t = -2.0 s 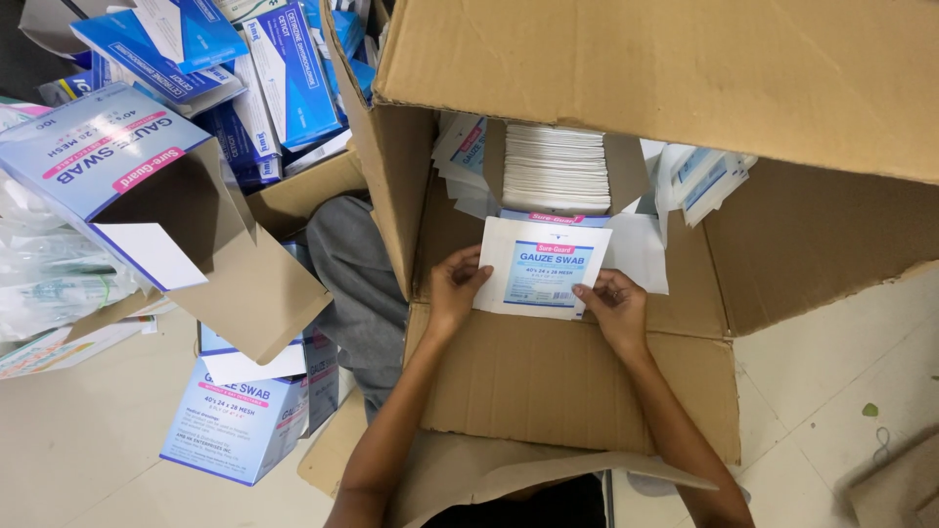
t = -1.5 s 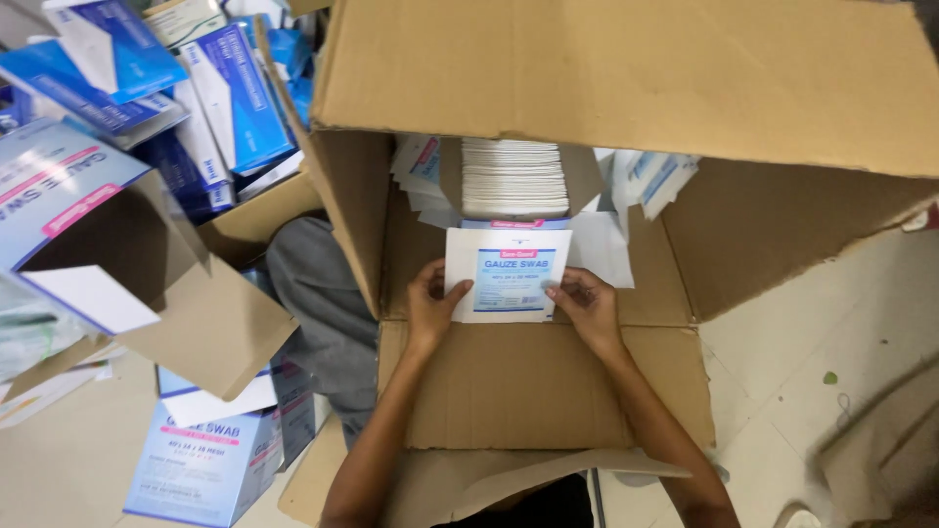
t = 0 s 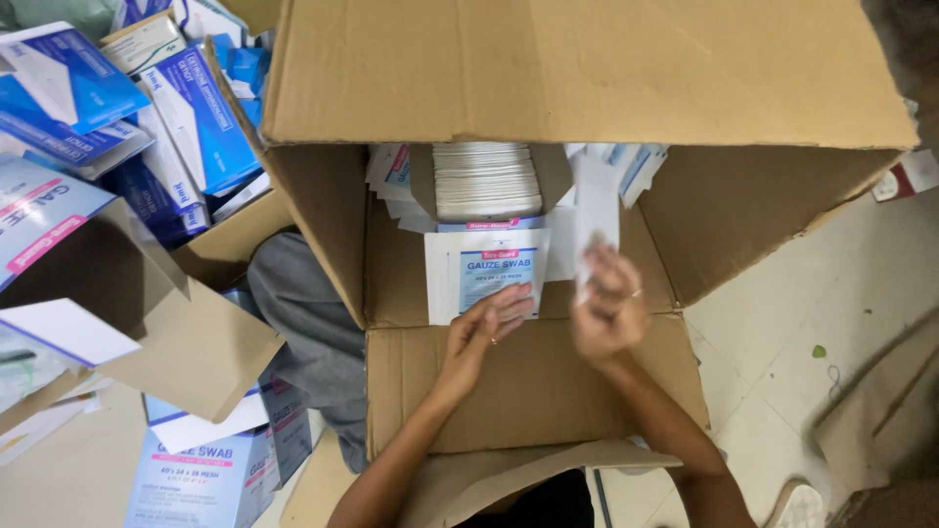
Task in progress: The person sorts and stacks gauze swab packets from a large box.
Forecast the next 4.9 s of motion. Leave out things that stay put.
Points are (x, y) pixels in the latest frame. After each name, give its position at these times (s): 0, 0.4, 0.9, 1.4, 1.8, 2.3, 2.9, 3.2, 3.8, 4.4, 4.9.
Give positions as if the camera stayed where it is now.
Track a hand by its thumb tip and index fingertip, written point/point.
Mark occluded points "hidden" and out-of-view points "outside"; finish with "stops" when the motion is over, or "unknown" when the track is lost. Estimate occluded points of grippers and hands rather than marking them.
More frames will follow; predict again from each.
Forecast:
white and blue gauze swab packet: (596, 227) (494, 297) (485, 301) (484, 282) (487, 277) (493, 301) (488, 308) (487, 308) (502, 296) (514, 278) (510, 277)
left hand: (492, 310)/(518, 287) (456, 320)/(488, 310) (473, 316)/(484, 279) (446, 311)/(410, 264) (437, 301)/(428, 275) (439, 317)/(432, 306) (431, 316)/(420, 332) (432, 317)/(422, 331) (437, 316)/(425, 305) (447, 288)/(438, 270) (442, 286)/(437, 270)
right hand: (583, 280)/(584, 291) (470, 379)/(472, 378) (494, 381)/(507, 372) (531, 310)/(560, 265) (523, 285)/(525, 260) (535, 295)/(541, 295) (530, 314)/(549, 321) (528, 314)/(548, 322) (542, 298)/(548, 286) (545, 281)/(547, 271) (539, 279)/(549, 267)

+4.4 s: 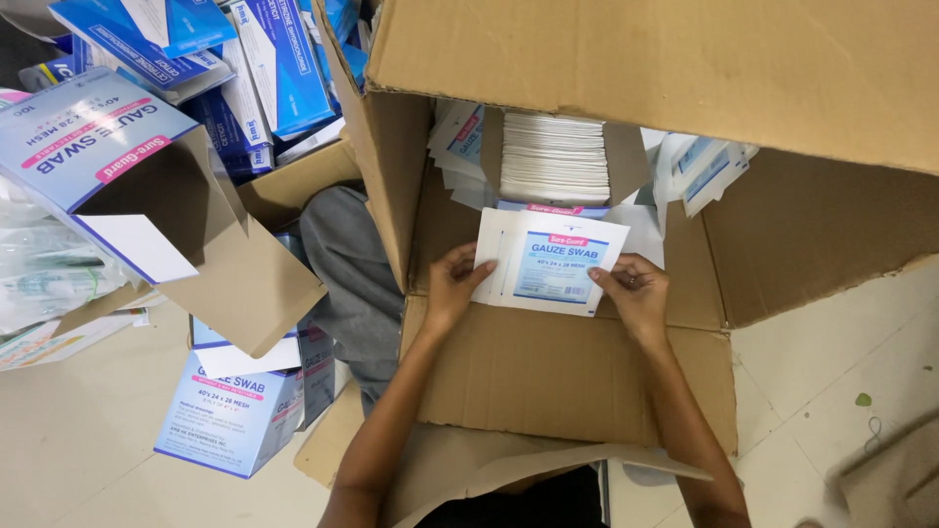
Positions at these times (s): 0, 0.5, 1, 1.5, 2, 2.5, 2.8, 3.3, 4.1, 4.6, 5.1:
white and blue gauze swab packet: (563, 264) (559, 263) (552, 263) (549, 262) (547, 261) (545, 262) (544, 260) (537, 260) (543, 264) stops
white and blue gauze swab packet: hidden hidden hidden hidden hidden hidden hidden (699, 168) (703, 184) (722, 198) (572, 240)
left hand: (493, 264)/(486, 246) (488, 262)/(485, 246) (493, 266)/(485, 247) (486, 262)/(483, 246) (485, 261)/(483, 245) (489, 265)/(484, 246) (498, 272)/(487, 248) (495, 270)/(487, 255) (495, 261)/(478, 232) (481, 262)/(472, 244) (518, 287)/(523, 270)
right hand: (595, 271)/(599, 262) (589, 268)/(600, 258) (585, 269)/(596, 252) (582, 269)/(595, 254) (580, 270)/(593, 257) (579, 270)/(591, 256) (578, 269)/(589, 254) (692, 203)/(689, 209) (720, 192)/(714, 188) (744, 241)/(724, 232) (535, 340)/(550, 299)

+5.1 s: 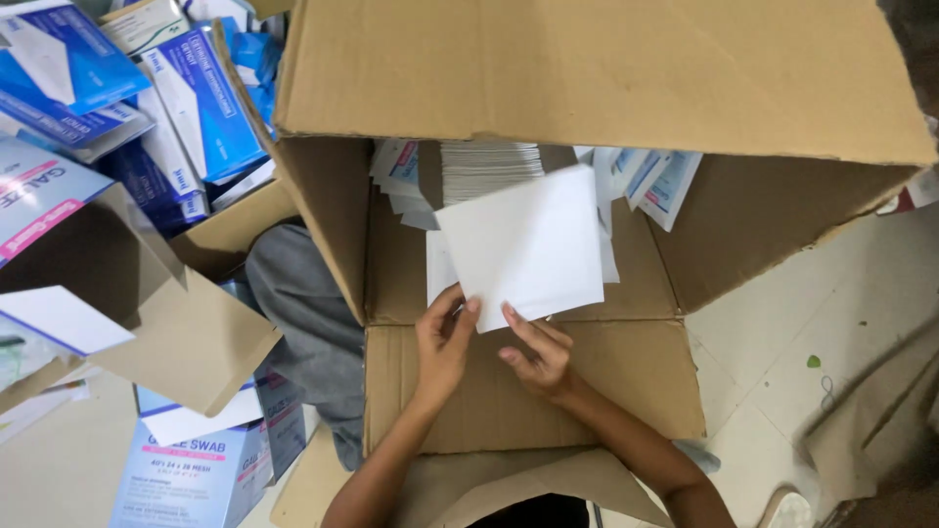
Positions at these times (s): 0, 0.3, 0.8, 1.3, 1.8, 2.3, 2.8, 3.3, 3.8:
white and blue gauze swab packet: (524, 249) (516, 260) (584, 355) (559, 283) (523, 298) (543, 292) (517, 275) stops
left hand: (476, 302)/(479, 284) (462, 298)/(466, 285) (525, 335)/(527, 309) (431, 279)/(418, 257) (481, 302)/(479, 288) (455, 288)/(447, 274) (434, 264)/(432, 250) (438, 269)/(436, 253) (437, 273)/(435, 258)
right hand: (500, 352)/(510, 310) (552, 314)/(596, 285) (575, 270)/(528, 249) (593, 267)/(583, 260) (567, 276)/(566, 271) (573, 303)/(575, 297) (542, 275)/(554, 239) (543, 267)/(557, 243) (543, 266)/(556, 243)

